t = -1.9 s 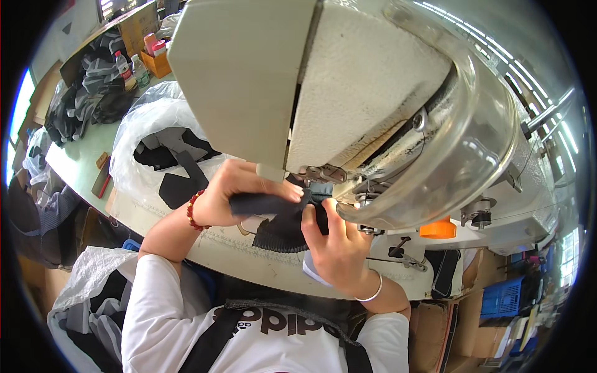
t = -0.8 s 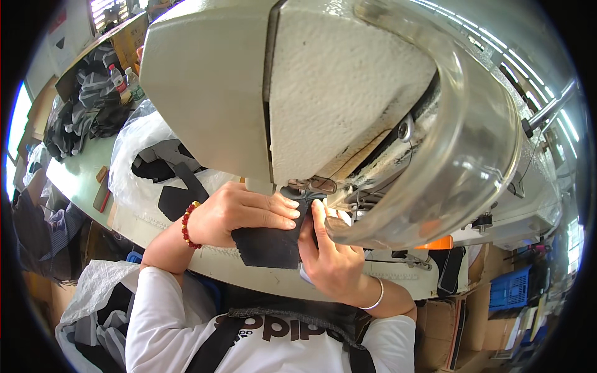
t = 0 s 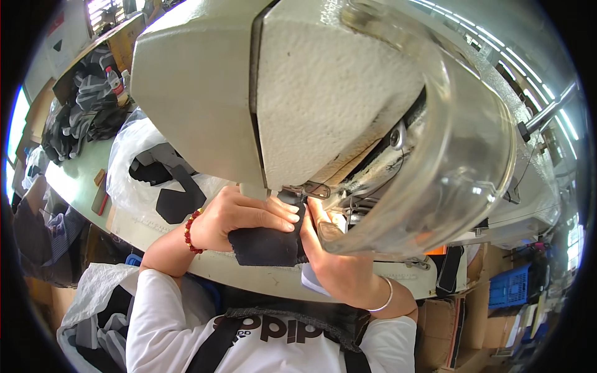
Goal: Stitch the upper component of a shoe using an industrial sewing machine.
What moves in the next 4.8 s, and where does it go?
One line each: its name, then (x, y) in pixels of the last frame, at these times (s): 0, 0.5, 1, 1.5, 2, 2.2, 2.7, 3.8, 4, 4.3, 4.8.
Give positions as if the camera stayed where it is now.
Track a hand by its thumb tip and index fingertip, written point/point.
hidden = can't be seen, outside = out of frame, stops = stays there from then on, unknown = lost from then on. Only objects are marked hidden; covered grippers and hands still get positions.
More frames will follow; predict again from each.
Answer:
black and grey fabric shoe upper: (276, 240) (285, 238) (278, 243) (277, 236) (283, 237) (281, 236) (280, 236) (284, 242) (285, 238) (284, 244) (290, 237)
left hand: (269, 244)/(289, 223) (265, 211)/(282, 202) (268, 246)/(289, 224) (271, 239)/(290, 218) (265, 203)/(276, 196) (265, 208)/(280, 200) (268, 227)/(286, 217) (277, 239)/(290, 222) (278, 237)/(291, 218) (279, 236)/(292, 220) (264, 196)/(270, 173)
right hand: (319, 236)/(312, 218) (320, 240)/(313, 227) (317, 239)/(314, 222) (318, 231)/(312, 215) (323, 236)/(314, 217) (322, 236)/(311, 215) (323, 235)/(310, 211) (323, 232)/(317, 216) (322, 228)/(314, 209) (330, 230)/(319, 211) (326, 233)/(311, 214)

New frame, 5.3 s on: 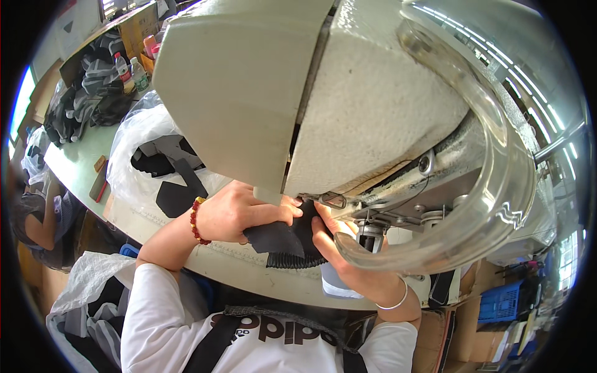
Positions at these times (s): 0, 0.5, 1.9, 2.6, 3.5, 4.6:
black and grey fabric shoe upper: (297, 239) (301, 239) (301, 230) (303, 229) (361, 208) (337, 206)
left hand: (273, 246)/(286, 219) (273, 206)/(285, 196) (265, 217)/(287, 213) (275, 221)/(293, 212) (299, 225)/(313, 213) (295, 225)/(313, 211)
right hand: (337, 234)/(328, 221) (337, 232)/(335, 218) (347, 219)/(344, 206) (358, 209)/(342, 198) (373, 224)/(368, 211) (348, 168)/(346, 162)

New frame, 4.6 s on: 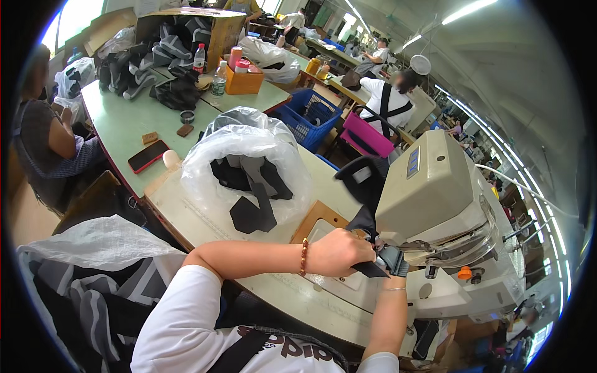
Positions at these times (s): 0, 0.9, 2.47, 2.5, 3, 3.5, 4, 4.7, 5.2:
black and grey fabric shoe upper: (384, 258) (381, 262) (366, 270) (365, 270) (361, 269) (360, 267) (359, 265) stops
left hand: (347, 267)/(368, 258) (345, 261)/(367, 257) (354, 245)/(366, 241) (353, 246)/(365, 242) (338, 265)/(349, 265) (346, 267)/(348, 263) (342, 263)/(355, 259) (340, 270)/(353, 267) (337, 263)/(352, 262)
right hand: (380, 236)/(378, 231) (398, 262)/(398, 252) (377, 278)/(370, 263) (376, 279)/(370, 264) (371, 281)/(369, 266) (371, 280)/(368, 265) (373, 280)/(368, 266) (369, 280)/(369, 274) (362, 283)/(365, 284)

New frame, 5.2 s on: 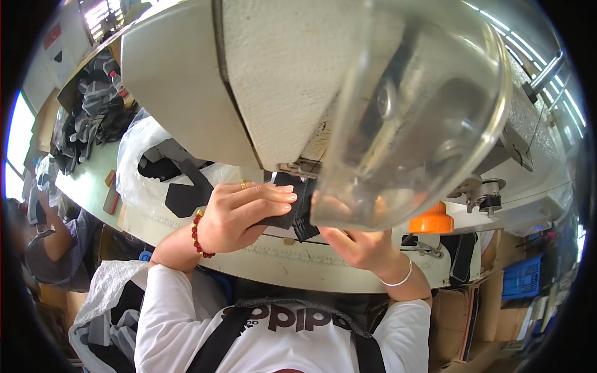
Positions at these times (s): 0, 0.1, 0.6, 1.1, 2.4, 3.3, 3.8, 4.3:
black and grey fabric shoe upper: (298, 205) (297, 206) (304, 206) (304, 205) (313, 197) (304, 184) (307, 190) (307, 192)
left hand: (270, 216)/(282, 209) (273, 218)/(284, 213) (285, 224)/(289, 214) (284, 221)/(287, 213) (279, 199)/(290, 193) (282, 186)/(293, 178) (276, 196)/(295, 186) (279, 195)/(290, 191)
right hand: (322, 227)/(321, 231) (323, 228)/(323, 231) (332, 219)/(323, 215) (332, 217)/(322, 214) (328, 217)/(328, 198) (327, 187)/(325, 181) (331, 199)/(317, 190) (332, 206)/(319, 197)

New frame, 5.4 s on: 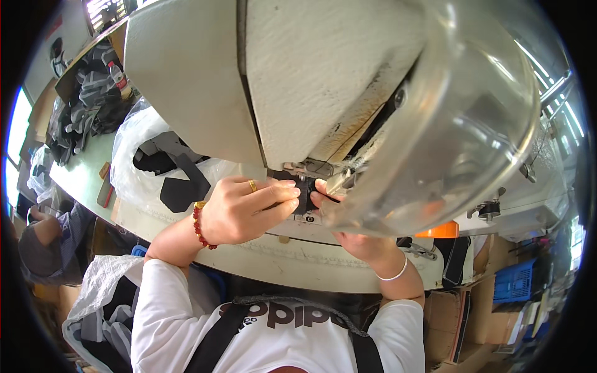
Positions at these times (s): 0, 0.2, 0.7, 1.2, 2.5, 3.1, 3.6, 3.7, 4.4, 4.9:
left hand: (281, 205)/(287, 200) (282, 210)/(289, 202) (278, 200)/(285, 195) (281, 214)/(283, 209) (281, 195)/(294, 193) (284, 199)/(295, 198) (288, 201)/(298, 196) (286, 202)/(299, 196) (283, 197)/(302, 188) (281, 194)/(299, 187)
right hand: (324, 214)/(317, 199) (326, 215)/(319, 198) (330, 207)/(319, 195) (331, 207)/(318, 194) (331, 208)/(323, 195) (339, 203)/(330, 188) (326, 204)/(314, 189) (329, 206)/(317, 191) (353, 205)/(327, 198) (353, 191)/(331, 183)

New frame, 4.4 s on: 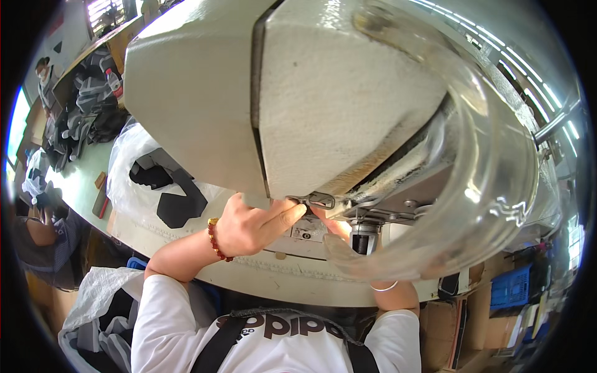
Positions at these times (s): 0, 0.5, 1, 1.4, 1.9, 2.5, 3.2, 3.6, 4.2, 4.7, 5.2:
black and grey fabric shoe upper: (307, 210) (306, 211) (304, 210) (306, 211) (309, 211) (307, 212) (308, 211) (303, 208) (262, 174) (232, 147) (192, 192)
left hand: (281, 216)/(299, 208) (279, 212)/(297, 207) (282, 214)/(294, 208) (279, 217)/(294, 210) (283, 210)/(293, 211) (280, 205)/(287, 206) (285, 204)/(285, 204) (282, 203)/(286, 201) (265, 165)/(269, 155) (187, 101)/(191, 102) (133, 153)/(142, 149)
right hand: (349, 222)/(323, 216) (349, 208)/(327, 201) (340, 218)/(319, 206) (350, 218)/(323, 208) (355, 215)/(329, 200) (335, 234)/(320, 212) (328, 238)/(319, 223) (324, 230)/(319, 215) (340, 195)/(339, 191) (353, 255)/(347, 231) (382, 268)/(385, 258)

